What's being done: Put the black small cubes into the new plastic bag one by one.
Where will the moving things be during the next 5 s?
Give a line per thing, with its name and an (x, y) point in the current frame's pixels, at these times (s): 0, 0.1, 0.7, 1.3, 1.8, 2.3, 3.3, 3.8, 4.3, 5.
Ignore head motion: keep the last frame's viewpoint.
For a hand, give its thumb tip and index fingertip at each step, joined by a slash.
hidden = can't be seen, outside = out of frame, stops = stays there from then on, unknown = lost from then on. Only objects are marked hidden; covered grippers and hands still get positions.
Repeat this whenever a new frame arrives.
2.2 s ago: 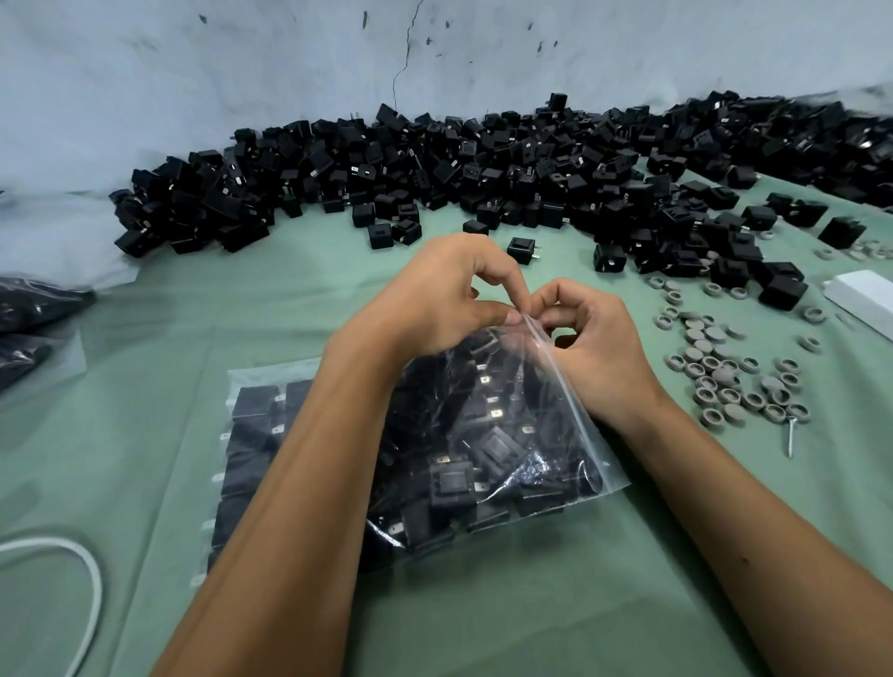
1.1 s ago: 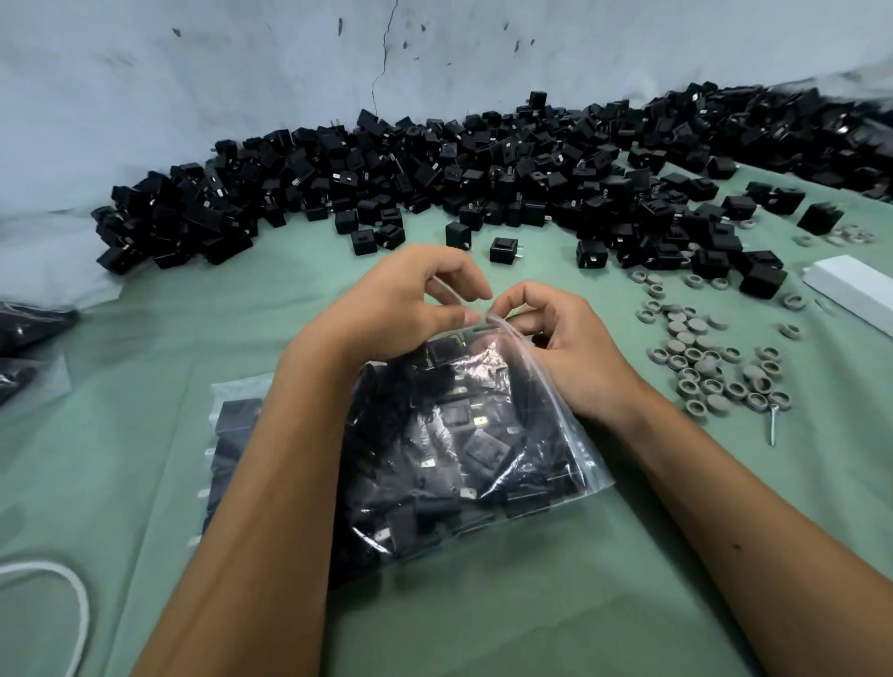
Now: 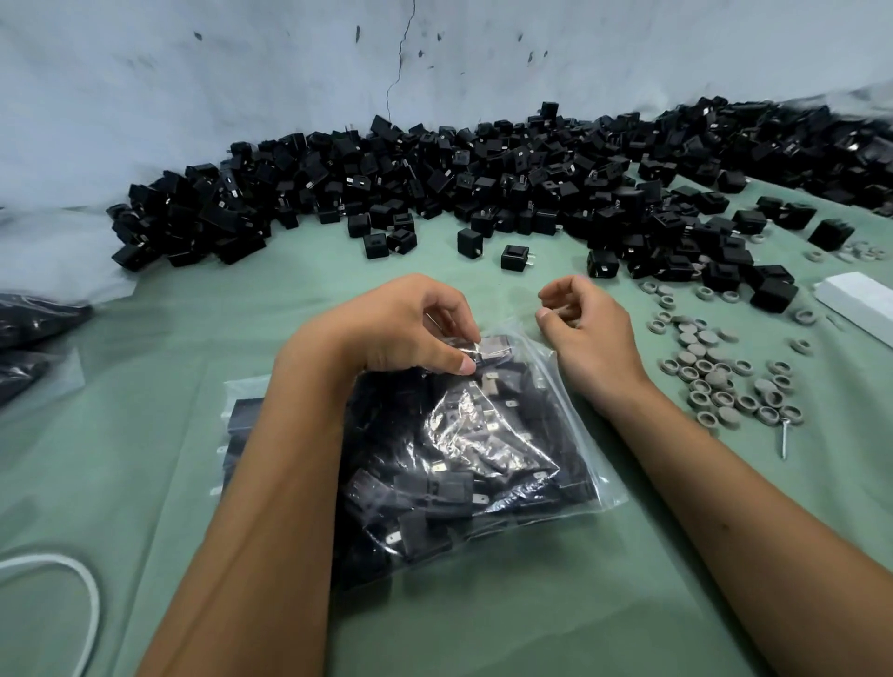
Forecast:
small black cube: (515, 258) (515, 258) (519, 287) (536, 334) hidden hidden hidden hidden hidden hidden
small black cube: (375, 246) (375, 246) (375, 246) (375, 246) (375, 246) (375, 246) (375, 246) (375, 246) (439, 266) (522, 338)
left hand: (477, 370)/(480, 343) (487, 360)/(493, 336) (505, 356)/(521, 348) (501, 327)/(507, 316) (500, 323)/(508, 312) (501, 322)/(510, 310) (502, 345)/(514, 318) (436, 325)/(438, 306) (428, 320)/(431, 303) (499, 332)/(512, 327)
right hand: (542, 307)/(540, 298) (529, 297)/(528, 274) (511, 292)/(519, 275) (526, 354)/(518, 323) (516, 381)/(514, 336) (518, 380)/(508, 349) (531, 319)/(534, 313) (416, 265)/(390, 229) (451, 277)/(434, 276) (518, 364)/(525, 295)

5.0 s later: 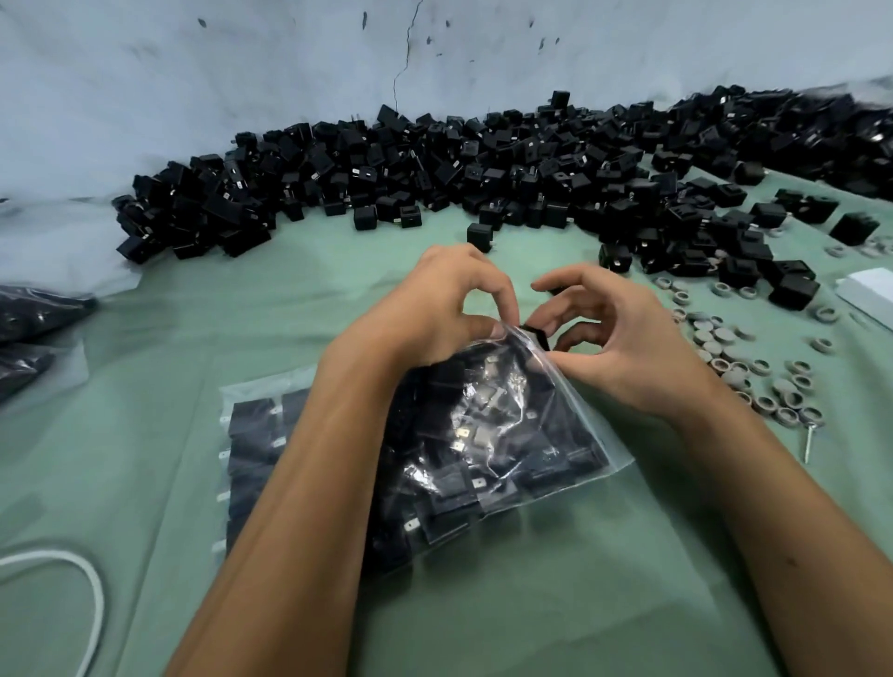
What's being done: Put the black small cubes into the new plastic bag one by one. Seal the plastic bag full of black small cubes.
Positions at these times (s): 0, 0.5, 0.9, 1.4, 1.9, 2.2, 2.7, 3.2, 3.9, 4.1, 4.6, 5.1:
clear zip bag of black cubes: (421, 449) (417, 444) (416, 444) (416, 449) (417, 449) (415, 447) (416, 447) (415, 445) (420, 445) (431, 479) (463, 530) (461, 526)
small black cube: (410, 235) (410, 235) (410, 235) (555, 303) (559, 360) hidden hidden hidden hidden hidden hidden hidden
left hand: (510, 330)/(523, 326) (507, 317)/(519, 308) (508, 313)/(519, 306) (539, 325)/(563, 334) (540, 351)/(530, 339) (545, 333)/(534, 323) (545, 330)/(535, 322) (545, 330)/(537, 326) (590, 300)/(558, 357) (566, 296)/(529, 357) (507, 318)/(479, 354) (513, 352)/(508, 356)
right hand: (528, 364)/(537, 293) (522, 372)/(526, 305) (580, 303)/(578, 294) (545, 327)/(544, 289) (555, 386)/(541, 330) (569, 395)/(540, 346) (538, 380)/(554, 360) (543, 345)/(542, 345) (578, 398)/(565, 357) (574, 362)/(588, 330) (534, 316)/(553, 311) (536, 336)/(547, 348)

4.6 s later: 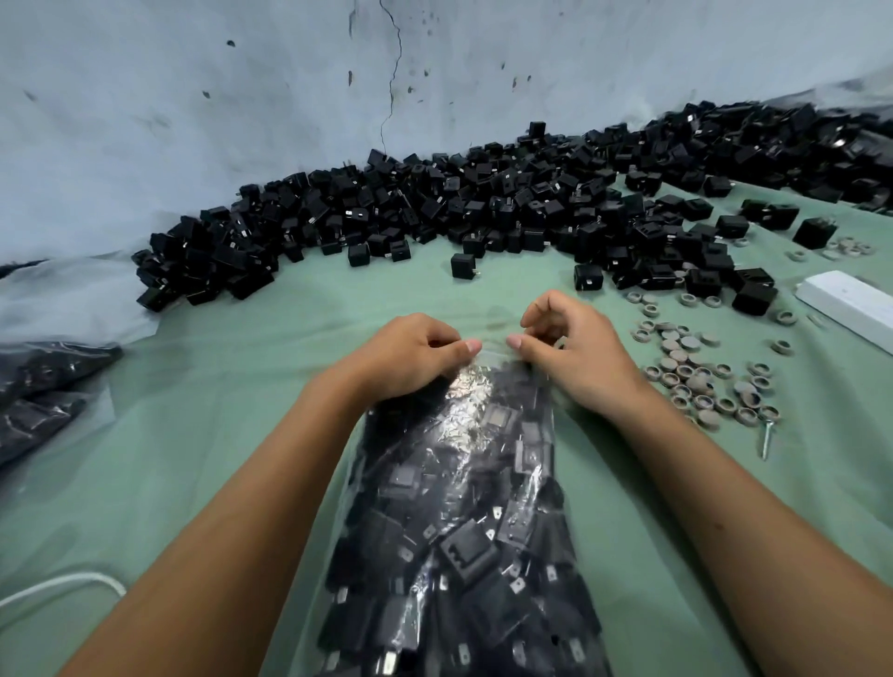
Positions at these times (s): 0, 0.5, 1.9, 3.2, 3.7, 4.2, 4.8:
clear zip bag of black cubes: (453, 537) (452, 534) (468, 519) (486, 500) (492, 506) (503, 499) (504, 497)
left hand: (482, 340)/(460, 374) (491, 370)/(488, 375) (513, 358)/(503, 359) (488, 345)/(468, 364) (479, 346)/(474, 358) (467, 354)/(466, 359) (480, 347)/(477, 356)
right hand: (509, 336)/(524, 331) (511, 355)/(522, 365) (515, 356)/(526, 340) (499, 344)/(495, 318) (490, 345)/(483, 331) (491, 336)/(487, 324) (488, 332)/(490, 326)

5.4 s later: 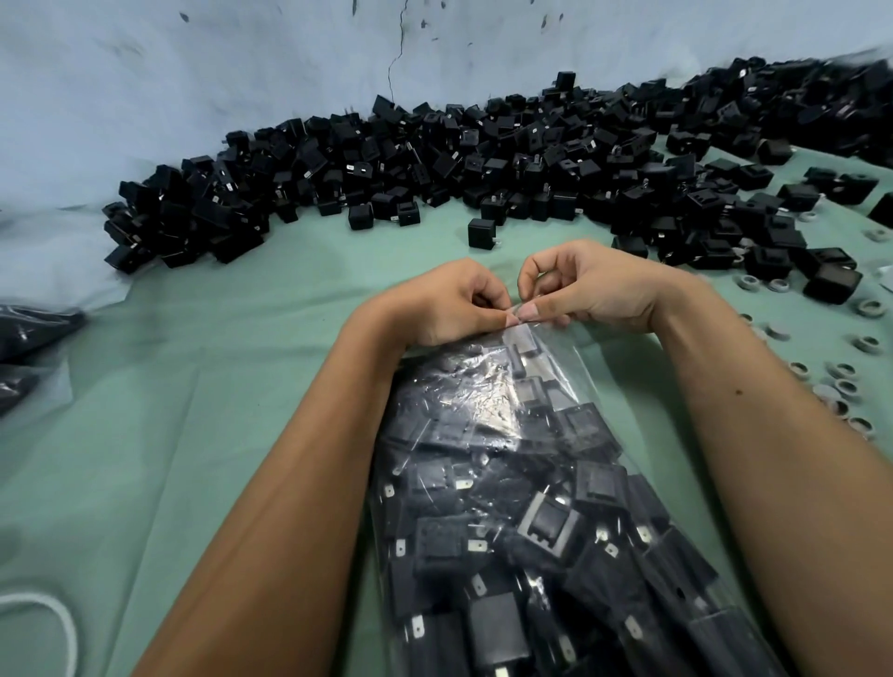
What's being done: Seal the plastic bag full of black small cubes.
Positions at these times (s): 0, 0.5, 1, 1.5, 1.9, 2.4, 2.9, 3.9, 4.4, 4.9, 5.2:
left hand: (512, 320)/(505, 336) (516, 323)/(511, 335) (501, 322)/(484, 342) (485, 338)/(477, 351) (491, 333)/(476, 350) (427, 349)/(419, 363) (425, 342)/(420, 345) (352, 362)/(338, 346) (352, 360)/(342, 341) (366, 355)/(355, 338) (377, 352)/(372, 339)
right hand: (520, 319)/(525, 301) (523, 317)/(535, 298) (512, 320)/(506, 309) (515, 326)/(515, 311) (491, 322)/(505, 335) (494, 322)/(505, 340) (443, 337)/(453, 347) (347, 363)/(363, 362) (368, 347)/(381, 357) (387, 343)/(401, 355) (395, 346)/(404, 356)

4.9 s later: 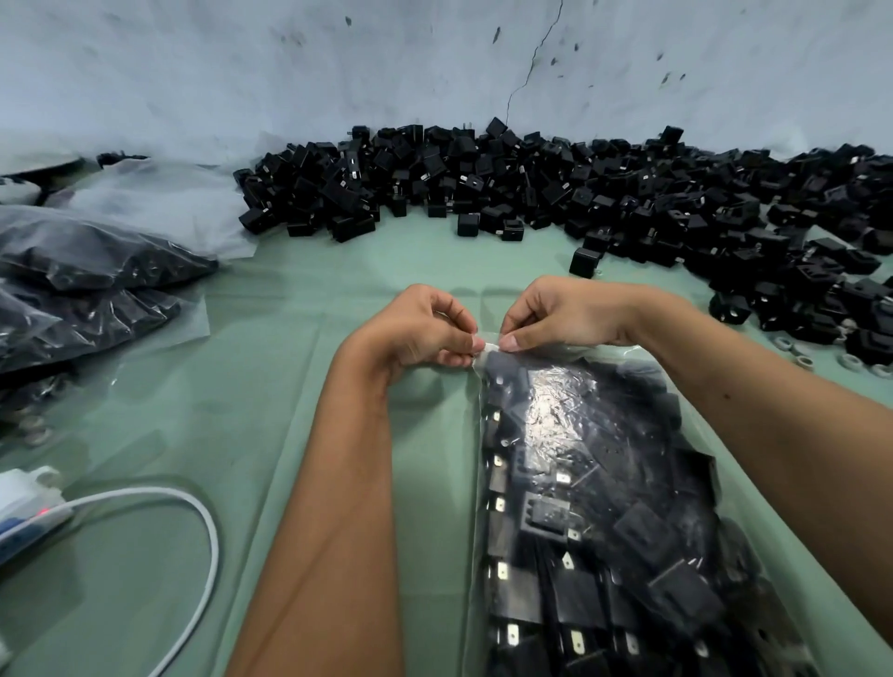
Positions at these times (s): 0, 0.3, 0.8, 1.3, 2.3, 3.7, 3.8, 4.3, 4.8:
left hand: (478, 351)/(471, 333) (487, 350)/(484, 338) (508, 352)/(502, 343) (520, 352)/(521, 343) (536, 360)/(525, 368) (598, 357)/(600, 361) (602, 352)/(602, 357) (594, 358)/(580, 365) (582, 360)/(573, 367)
right hand: (499, 344)/(510, 358) (504, 349)/(511, 359) (530, 348)/(545, 362) (544, 351)/(554, 362) (573, 354)/(582, 368) (618, 353)/(627, 363) (621, 352)/(630, 360) (625, 353)/(638, 363) (603, 354)/(608, 361)

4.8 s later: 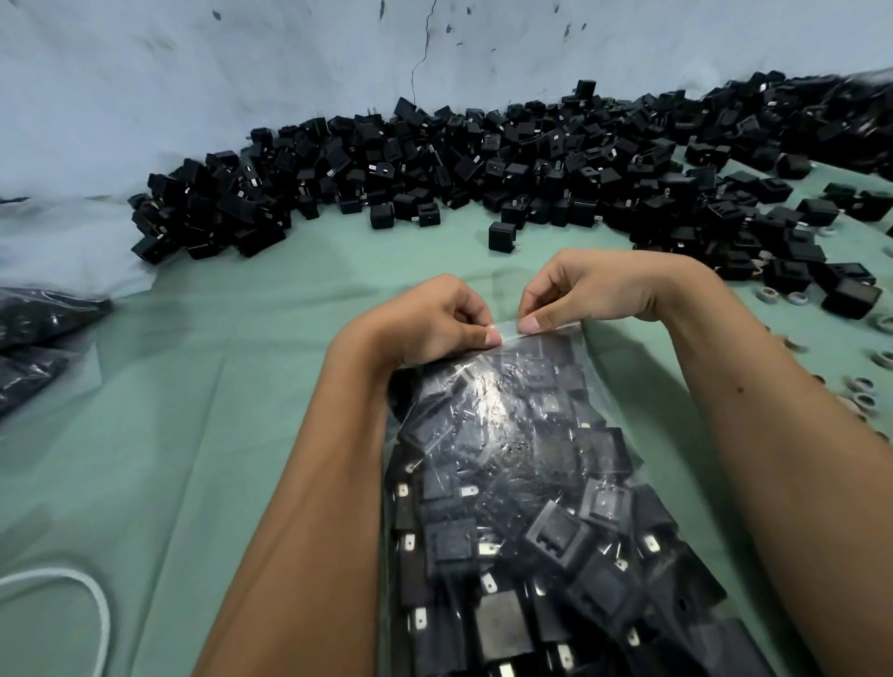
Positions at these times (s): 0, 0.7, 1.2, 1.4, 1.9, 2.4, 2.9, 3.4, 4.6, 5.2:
left hand: (499, 342)/(490, 350) (488, 345)/(478, 350) (477, 346)/(469, 350) (473, 348)/(465, 352) (491, 345)/(486, 346) (500, 339)/(493, 343) (501, 335)/(495, 346) (513, 326)/(503, 331) (485, 346)/(479, 350) (472, 347)/(464, 352)
right hand: (518, 332)/(524, 339) (498, 338)/(505, 346) (487, 342)/(490, 344) (489, 343)/(492, 347) (496, 339)/(499, 344) (510, 330)/(524, 339) (530, 323)/(539, 332) (515, 313)/(530, 325) (506, 338)/(508, 342) (496, 341)/(501, 346)

